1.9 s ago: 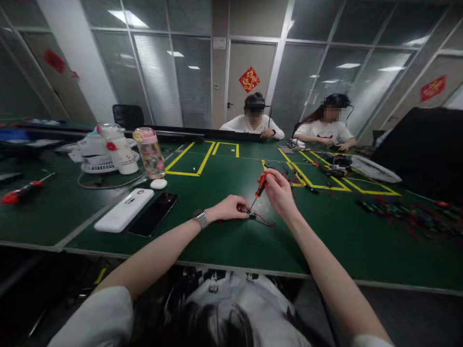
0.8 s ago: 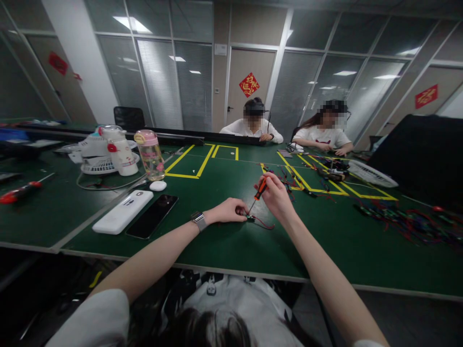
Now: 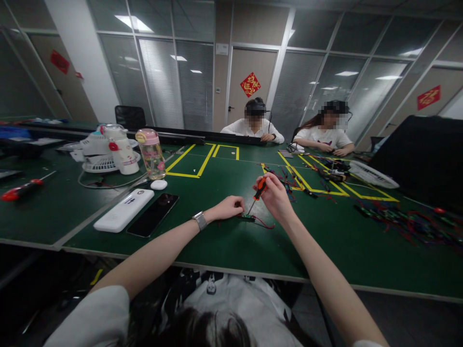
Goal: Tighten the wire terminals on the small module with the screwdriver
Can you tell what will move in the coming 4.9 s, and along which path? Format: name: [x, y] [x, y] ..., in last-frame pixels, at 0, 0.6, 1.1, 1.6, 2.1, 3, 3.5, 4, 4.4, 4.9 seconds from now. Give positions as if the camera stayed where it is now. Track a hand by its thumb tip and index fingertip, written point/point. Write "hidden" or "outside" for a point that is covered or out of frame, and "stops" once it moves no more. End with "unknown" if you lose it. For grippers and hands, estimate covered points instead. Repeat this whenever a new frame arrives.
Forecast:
left hand: [242, 210]/[244, 212] [242, 207]/[244, 211] [249, 211]/[249, 211] [248, 221]/[249, 217] stops

